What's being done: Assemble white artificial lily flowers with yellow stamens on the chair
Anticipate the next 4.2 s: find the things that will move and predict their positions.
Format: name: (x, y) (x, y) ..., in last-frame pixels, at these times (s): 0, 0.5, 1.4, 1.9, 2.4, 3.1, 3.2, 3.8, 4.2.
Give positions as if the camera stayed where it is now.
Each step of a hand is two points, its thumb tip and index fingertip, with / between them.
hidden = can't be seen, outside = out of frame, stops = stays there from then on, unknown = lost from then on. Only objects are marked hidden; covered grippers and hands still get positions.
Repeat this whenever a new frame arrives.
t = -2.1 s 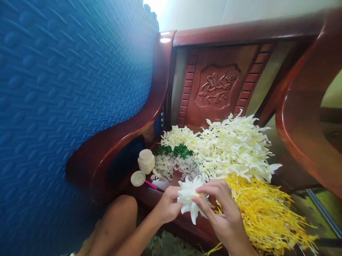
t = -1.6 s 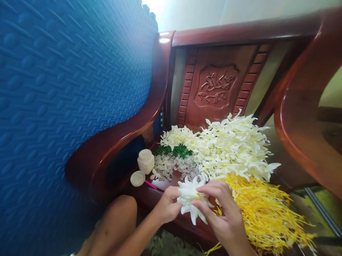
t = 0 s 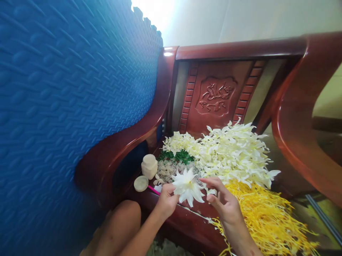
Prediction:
white artificial lily with yellow stamen: (188, 187) (184, 187) (184, 184) (160, 168) (157, 167) (153, 166) (154, 167) (166, 170) (167, 172)
left hand: (184, 194)/(184, 203) (184, 195)/(178, 207) (183, 192)/(182, 204) (162, 175)/(162, 183) unknown
right hand: (207, 196)/(202, 183) (235, 216)/(198, 193) (212, 189)/(211, 202) (189, 157)/(193, 171) (181, 156)/(180, 155) (175, 182)/(174, 183) (175, 182)/(175, 183) (177, 179)/(179, 179) (175, 180)/(177, 178)

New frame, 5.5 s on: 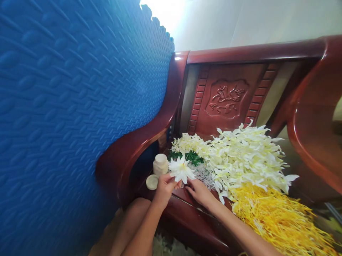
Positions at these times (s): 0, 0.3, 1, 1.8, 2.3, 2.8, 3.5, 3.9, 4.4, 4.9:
white artificial lily with yellow stamen: (182, 169) (181, 170) (182, 170) (182, 170) (188, 174) (191, 178) (189, 175) (193, 179) (192, 180) (190, 181)
left hand: (180, 177)/(179, 189) (181, 176)/(180, 188) (181, 177)/(180, 188) (180, 176)/(181, 188) (185, 179)/(183, 189) (187, 183)/(187, 191) (186, 180)/(188, 188) (190, 184)/(193, 187) (187, 184)/(188, 192) (186, 184)/(187, 194)
right hand: (188, 187)/(184, 185) (188, 184)/(187, 181) (188, 184)/(189, 185) (196, 182)/(192, 182) (204, 166)/(202, 165) (207, 164)/(202, 167) (203, 167)/(198, 166) (199, 172)/(198, 175) (195, 172)/(199, 183) (193, 174)/(197, 184)

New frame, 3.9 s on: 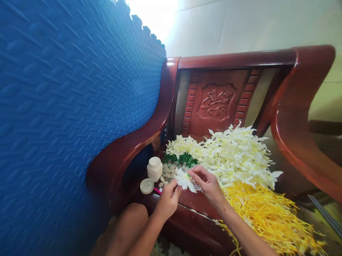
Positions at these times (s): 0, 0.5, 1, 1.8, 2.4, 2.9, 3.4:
white artificial lily with yellow stamen: (185, 180) (184, 181) (183, 182) (183, 182) (184, 201) (184, 206) (184, 206)
small pink tube tool: hidden hidden hidden (183, 188) (157, 177) (160, 176) (177, 188)
left hand: (183, 185)/(186, 189) (180, 186)/(182, 193) (179, 186)/(180, 195) (181, 188)/(184, 186) (156, 174)/(160, 178) (161, 174)/(163, 174) (173, 186)/(174, 183)
right hand: (191, 173)/(190, 176) (187, 174)/(191, 184) (185, 175)/(189, 185) (188, 184)/(187, 182) (188, 198)/(191, 203) (230, 212)/(222, 206) unknown

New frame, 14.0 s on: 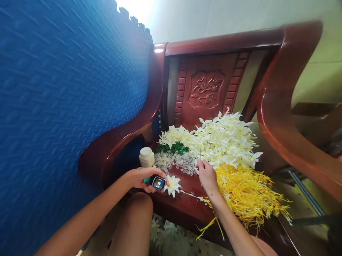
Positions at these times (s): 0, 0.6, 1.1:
left hand: (165, 177)/(169, 185) (160, 186)/(165, 180) (159, 185)/(163, 182)

